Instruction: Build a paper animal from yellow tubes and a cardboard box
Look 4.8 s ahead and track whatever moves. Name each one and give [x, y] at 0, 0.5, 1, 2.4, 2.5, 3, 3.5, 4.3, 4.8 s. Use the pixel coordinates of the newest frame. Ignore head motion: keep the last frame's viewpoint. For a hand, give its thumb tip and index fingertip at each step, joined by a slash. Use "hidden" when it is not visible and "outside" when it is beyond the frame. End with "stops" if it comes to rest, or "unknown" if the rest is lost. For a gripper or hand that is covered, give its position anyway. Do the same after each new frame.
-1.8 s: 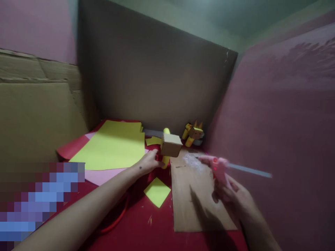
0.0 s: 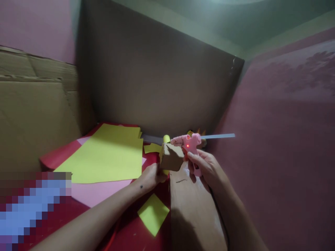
pink hot glue gun: [190, 144] [188, 144] [189, 145] [203, 157] [204, 158] [210, 160] [196, 157] [211, 159] [201, 148]
right hand: [187, 152]/[186, 162] [184, 152]/[184, 161] [186, 154]/[187, 163] [199, 171]/[202, 180] [200, 171]/[203, 180] [206, 173]/[209, 181] [195, 170]/[196, 180] [206, 171]/[211, 181] [199, 157]/[200, 165]

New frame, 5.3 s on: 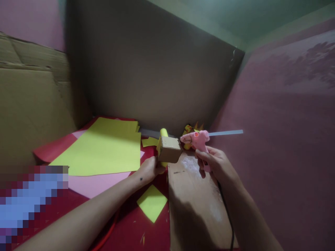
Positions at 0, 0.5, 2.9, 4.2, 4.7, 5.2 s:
right hand: [196, 150]/[200, 159] [197, 150]/[201, 160] [191, 148]/[195, 156] [198, 156]/[203, 166] [197, 149]/[201, 160] [195, 151]/[196, 158]

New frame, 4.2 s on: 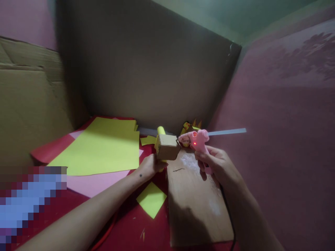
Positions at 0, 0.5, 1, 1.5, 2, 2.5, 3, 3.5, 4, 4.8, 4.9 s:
pink hot glue gun: [198, 142] [199, 137] [196, 138] [198, 144] [200, 147] [202, 149] [200, 148] [202, 150] [204, 151] [205, 149] [202, 149]
right hand: [195, 153]/[201, 162] [194, 146]/[198, 156] [192, 147]/[194, 155] [195, 155]/[198, 163] [197, 158]/[203, 168] [198, 160]/[202, 169] [196, 161]/[201, 170] [197, 165]/[203, 172] [200, 162]/[206, 173] [201, 161]/[206, 172] [198, 161]/[202, 171]

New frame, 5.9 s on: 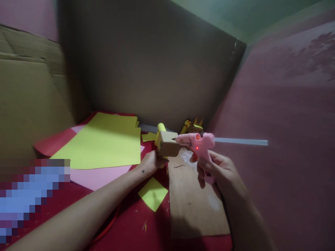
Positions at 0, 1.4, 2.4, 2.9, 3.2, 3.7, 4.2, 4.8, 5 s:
pink hot glue gun: [202, 145] [189, 143] [184, 136] [183, 131] [204, 140] [209, 169] [204, 174] [230, 194] [230, 194]
small yellow paper square: [153, 194] [153, 194] [153, 194] [153, 194] [153, 194] [153, 194] [155, 188] [172, 176] [177, 167]
left hand: [168, 161]/[166, 162] [168, 161]/[165, 163] [167, 162]/[164, 164] [167, 162]/[164, 163] [167, 163]/[164, 162] [153, 188]/[160, 178] [157, 179]/[154, 174] [173, 165]/[168, 160] [171, 154]/[169, 152]
right hand: [198, 158]/[201, 168] [186, 155]/[187, 163] [182, 146]/[183, 154] [180, 141]/[181, 148] [199, 150]/[198, 154] [213, 176]/[210, 166] [209, 179]/[207, 170] [183, 178]/[182, 176] [189, 170]/[188, 166]

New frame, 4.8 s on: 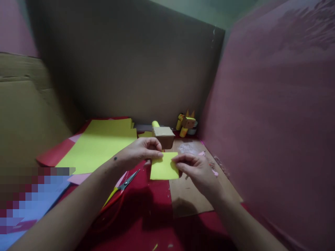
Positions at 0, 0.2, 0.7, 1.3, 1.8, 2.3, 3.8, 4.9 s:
small yellow paper square: [164, 166] [169, 157] [172, 152] [174, 154] [173, 156] [174, 147] [164, 128] [160, 133]
left hand: [165, 156]/[161, 152] [162, 147]/[161, 145] [166, 150]/[164, 149] [166, 142]/[163, 146] [169, 152]/[164, 155] [172, 156]/[166, 160] [159, 130]/[153, 130] unknown
right hand: [174, 165]/[173, 164] [178, 158]/[178, 154] [180, 158]/[182, 141] [180, 151]/[180, 141] [178, 152]/[179, 142] [179, 150]/[185, 141] [172, 128]/[168, 126] [162, 149]/[163, 132]

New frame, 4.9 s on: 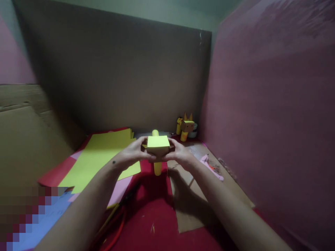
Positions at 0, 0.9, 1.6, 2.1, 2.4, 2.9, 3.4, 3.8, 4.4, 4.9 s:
cardboard box animal with yellow tubes: [158, 150] [156, 155] stops
right hand: [161, 159]/[161, 140] [159, 157]/[165, 136] [166, 140]/[166, 135] [162, 141]/[159, 135] [163, 140]/[160, 134] [158, 145]/[158, 135] [163, 143]/[160, 134] [164, 139]/[163, 131] [160, 149]/[168, 133] [155, 168]/[160, 147]

